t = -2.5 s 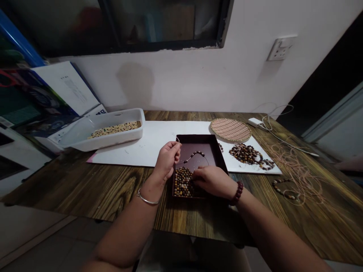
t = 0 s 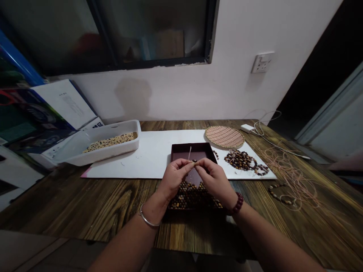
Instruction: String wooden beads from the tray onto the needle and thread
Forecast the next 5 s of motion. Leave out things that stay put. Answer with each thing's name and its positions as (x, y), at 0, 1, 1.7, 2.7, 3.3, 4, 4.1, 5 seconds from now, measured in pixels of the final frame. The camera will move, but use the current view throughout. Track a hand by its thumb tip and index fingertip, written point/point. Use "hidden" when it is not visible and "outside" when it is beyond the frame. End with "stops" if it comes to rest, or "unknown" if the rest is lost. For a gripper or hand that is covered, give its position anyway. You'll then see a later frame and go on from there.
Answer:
left hand: (195, 164)/(192, 165) (192, 161)/(194, 164) (190, 160)/(191, 161) (186, 156)/(192, 162) (191, 159)/(197, 169) (191, 160)/(191, 172) stops

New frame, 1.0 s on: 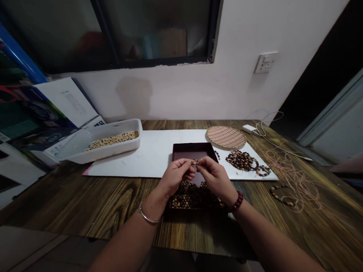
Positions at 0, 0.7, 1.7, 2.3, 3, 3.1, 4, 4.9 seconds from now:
left hand: (194, 161)/(196, 164) (191, 160)/(192, 161) (188, 156)/(193, 161) (193, 159)/(199, 169) (192, 160)/(192, 172) (193, 160)/(192, 172) (194, 161)/(193, 171) (195, 167)/(196, 167)
right hand: (198, 165)/(198, 170) (196, 165)/(198, 173) (198, 166)/(197, 170) (198, 169)/(193, 171) (198, 169)/(190, 167) (198, 170)/(191, 167) (197, 168)/(192, 170) (198, 161)/(199, 164)

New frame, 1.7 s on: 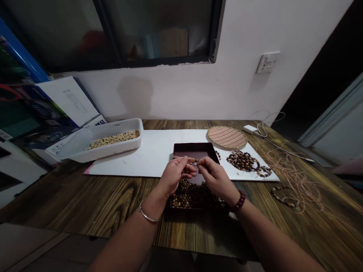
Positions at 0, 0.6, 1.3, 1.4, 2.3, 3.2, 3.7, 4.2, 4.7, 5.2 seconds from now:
needle and thread with strung wooden beads: (195, 161) (196, 161) (195, 160) (195, 160) (195, 161) (198, 164) (200, 163) (201, 164) (200, 165) (197, 168)
left hand: (189, 156)/(194, 161) (194, 159)/(200, 168) (193, 160)/(193, 172) (194, 160)/(193, 172) (195, 161)/(194, 171) (196, 167)/(197, 167) (196, 170)/(198, 167) (196, 173)/(200, 170) (198, 168)/(198, 168) (193, 160)/(191, 165)
right hand: (199, 166)/(198, 170) (199, 169)/(194, 171) (198, 169)/(191, 167) (199, 170)/(191, 167) (198, 168)/(193, 170) (199, 161)/(200, 164) (202, 158)/(203, 161) (205, 158)/(205, 158) (204, 158)/(204, 159) (202, 160)/(202, 161)

